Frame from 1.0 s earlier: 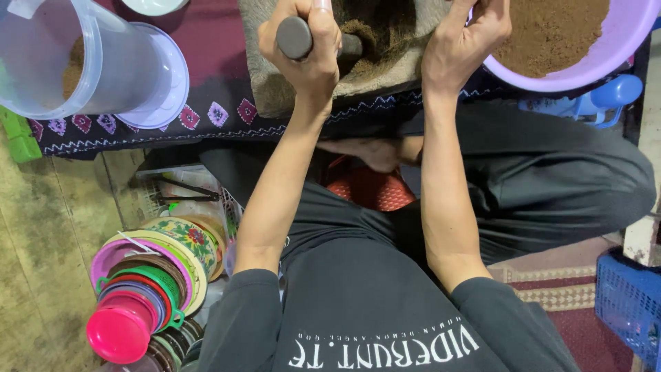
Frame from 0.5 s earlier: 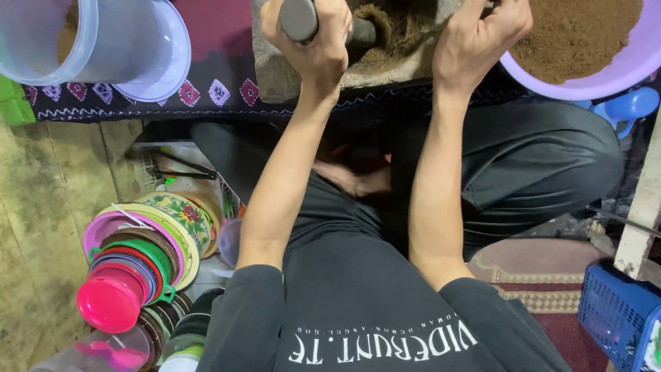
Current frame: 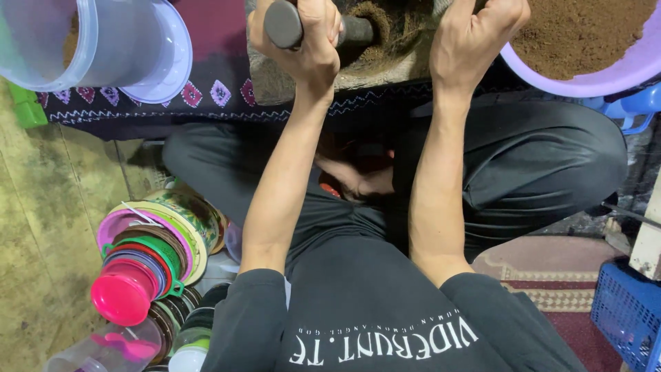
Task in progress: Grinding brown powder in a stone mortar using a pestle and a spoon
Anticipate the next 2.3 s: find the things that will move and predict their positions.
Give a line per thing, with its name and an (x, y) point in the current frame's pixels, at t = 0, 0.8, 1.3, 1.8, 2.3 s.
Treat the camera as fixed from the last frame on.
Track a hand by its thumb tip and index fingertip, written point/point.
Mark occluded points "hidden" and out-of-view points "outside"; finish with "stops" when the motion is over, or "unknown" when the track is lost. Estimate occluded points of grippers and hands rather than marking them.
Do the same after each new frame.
dark grey pestle: (318, 27) (302, 31) (298, 34) (291, 30) (303, 11)
left hand: outside/(304, 23) outside/(315, 23) outside/(319, 21) outside/(311, 29) outside/(306, 19)
right hand: outside/(487, 20) outside outside outside outside

